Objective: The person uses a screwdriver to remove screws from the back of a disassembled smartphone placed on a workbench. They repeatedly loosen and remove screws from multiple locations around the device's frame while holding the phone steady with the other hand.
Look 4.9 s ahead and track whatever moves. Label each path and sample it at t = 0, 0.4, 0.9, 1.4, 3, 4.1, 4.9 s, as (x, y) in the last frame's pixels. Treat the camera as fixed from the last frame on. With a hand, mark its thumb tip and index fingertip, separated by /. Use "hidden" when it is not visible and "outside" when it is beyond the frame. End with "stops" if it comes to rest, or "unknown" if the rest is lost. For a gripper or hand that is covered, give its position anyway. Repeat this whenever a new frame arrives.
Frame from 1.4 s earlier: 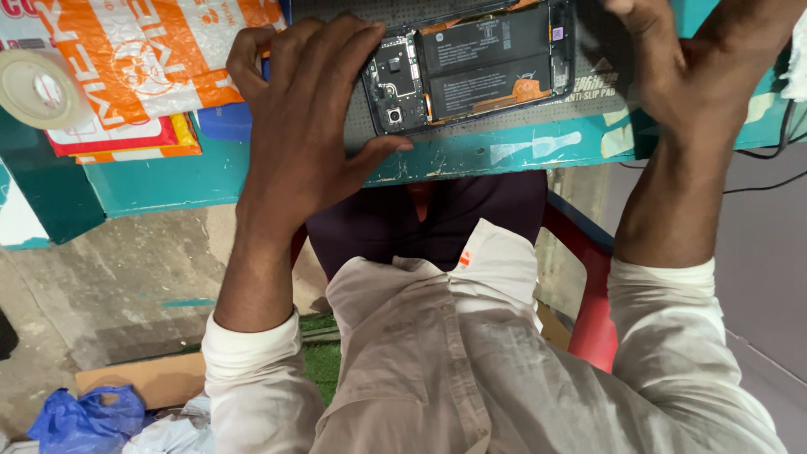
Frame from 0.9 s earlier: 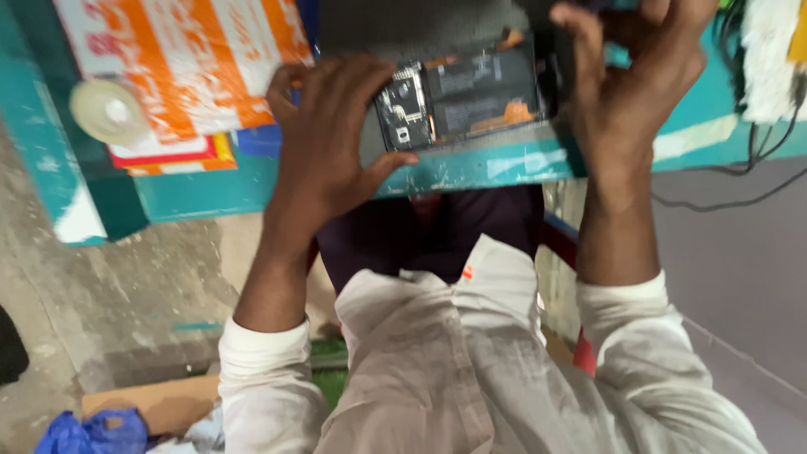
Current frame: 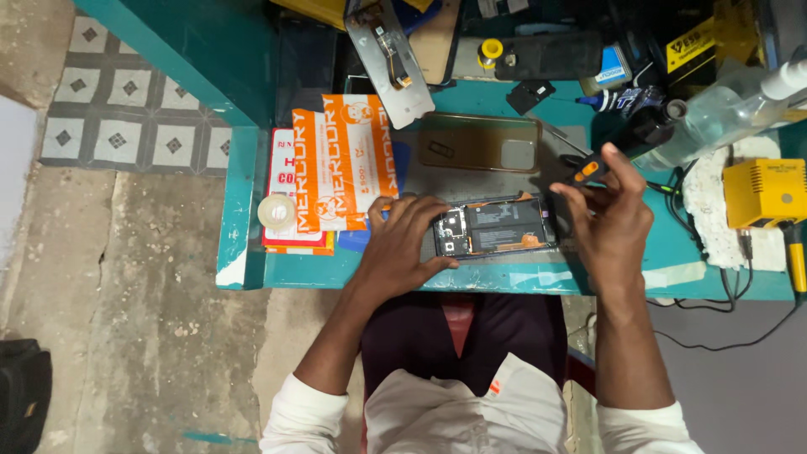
black and orange screwdriver: (589, 169) (584, 167) (573, 171) (581, 171) (720, 238) (684, 232) (685, 228)
left hand: (459, 270)/(444, 206) (460, 268)/(444, 205) (458, 265)/(444, 205) (456, 260)/(444, 208) (521, 92)/(529, 82) (256, 348)/(263, 349) unknown
right hand: (564, 185)/(612, 149) (556, 180)/(607, 148) (568, 181)/(592, 151) (563, 182)/(608, 146) (680, 223)/(775, 252) (648, 233)/(729, 240) (644, 236)/(728, 238)

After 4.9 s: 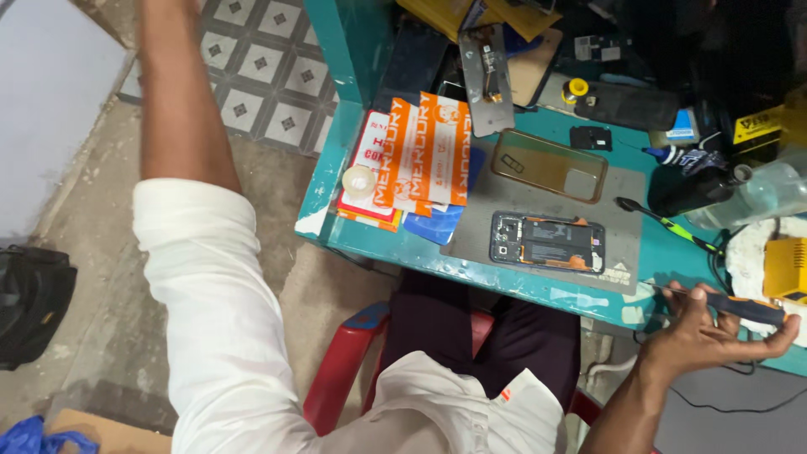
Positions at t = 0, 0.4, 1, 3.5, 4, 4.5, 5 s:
black and orange screwdriver: (735, 305) (733, 305) (736, 308) (701, 266) (700, 269) (716, 255) (677, 242)
right hand: (690, 304)/(777, 324) (690, 300)/(776, 321) (694, 299)/(781, 323) (674, 262)/(756, 287) (671, 264)/(749, 286) (688, 248)/(773, 279) (643, 227)/(736, 278)

